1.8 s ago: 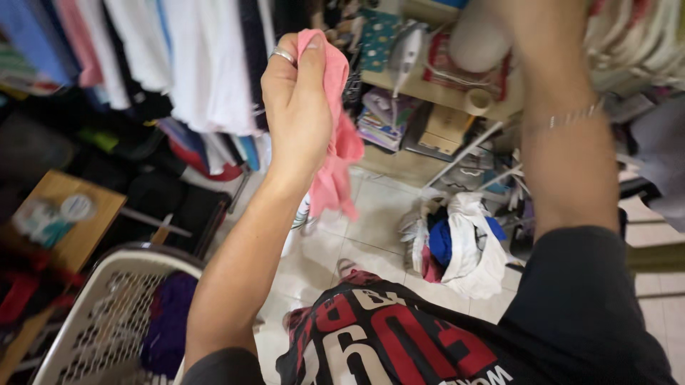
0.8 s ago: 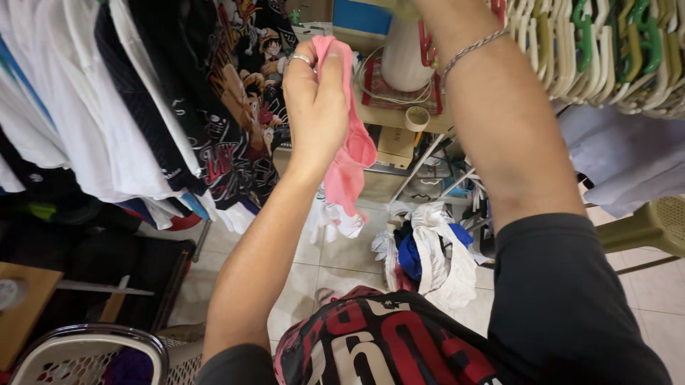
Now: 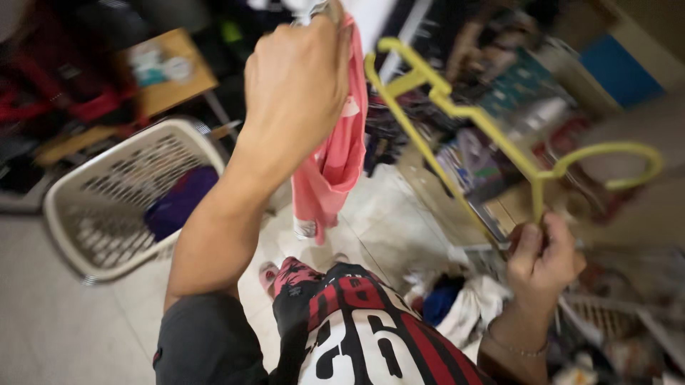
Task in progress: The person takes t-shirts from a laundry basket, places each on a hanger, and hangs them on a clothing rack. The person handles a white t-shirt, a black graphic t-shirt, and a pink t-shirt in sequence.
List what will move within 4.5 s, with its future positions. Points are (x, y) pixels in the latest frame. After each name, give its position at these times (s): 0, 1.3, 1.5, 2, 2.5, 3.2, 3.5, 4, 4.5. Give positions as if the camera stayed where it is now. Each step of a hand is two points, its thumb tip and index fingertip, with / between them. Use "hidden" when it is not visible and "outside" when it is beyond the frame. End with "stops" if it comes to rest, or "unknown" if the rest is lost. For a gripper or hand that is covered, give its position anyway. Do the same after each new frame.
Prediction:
pink t-shirt with leaf print: (332, 160) (231, 140) (234, 148) (227, 148) (251, 145) (267, 162) (269, 165) (274, 158) (300, 143)
yellow-green plastic hanger: (530, 176) (261, 39) (210, 50) (173, 62) (209, 68) (289, 58) (310, 50) (317, 48) (369, 20)
left hand: (347, 26)/(329, 40) (229, 24)/(208, 30) (201, 40)/(170, 49) (174, 70)/(130, 79) (218, 74)/(172, 90) (87, 59)/(100, 107) (80, 56)/(94, 89) (116, 87)/(121, 107) (153, 138)/(148, 134)
right hand: (532, 220)/(539, 211) (289, 163)/(302, 144) (337, 139)/(348, 126) (362, 80)/(374, 69) (348, 108)/(349, 82) (371, 86)/(396, 82) (382, 74)/(408, 79) (386, 73)/(413, 81) (430, 64)/(452, 68)

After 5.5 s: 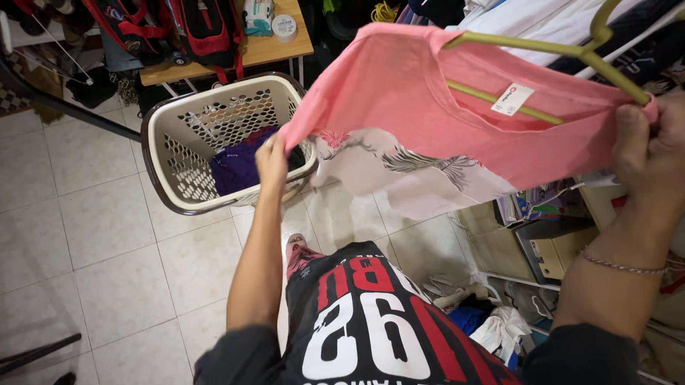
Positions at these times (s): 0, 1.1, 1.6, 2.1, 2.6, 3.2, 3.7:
pink t-shirt with leaf print: (439, 139) (405, 142) (375, 131) (359, 124) (347, 115) (310, 113) (330, 117)
yellow-green plastic hanger: (585, 52) (517, 65) (397, 17) (306, 2) outside outside outside
left hand: (283, 137)/(291, 136) (245, 73)/(227, 59) (423, 42)/(410, 31) (327, 29)/(308, 17) (312, 15)/(293, 6) (287, 13)/(266, 6) (312, 6)/outside
right hand: (629, 119)/(633, 122) (563, 110)/(580, 124) (579, 114)/(543, 122) (549, 175)/(534, 157) (523, 163)/(516, 157) (439, 125)/(417, 125) (527, 155)/(515, 142)

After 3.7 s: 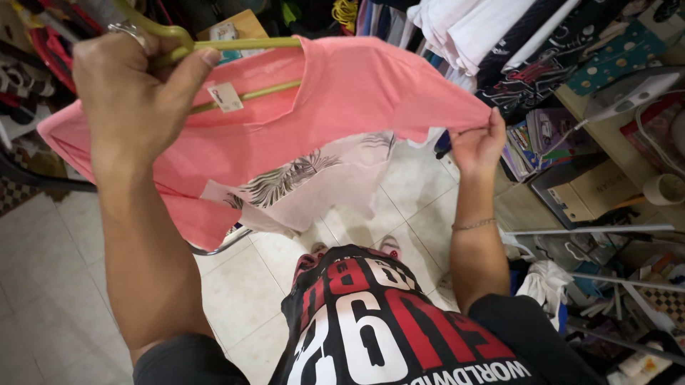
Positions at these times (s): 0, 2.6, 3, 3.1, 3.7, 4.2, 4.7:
pink t-shirt with leaf print: (278, 144) (594, 13) (540, 44) (533, 42) (568, 27) (483, 107) (483, 107)
left hand: (202, 58)/(181, 56) (611, 45)/(610, 23) (558, 65)/(554, 56) (548, 66)/(545, 57) (507, 92)/(504, 71) (359, 181)/(350, 171) (262, 203)/(262, 199)

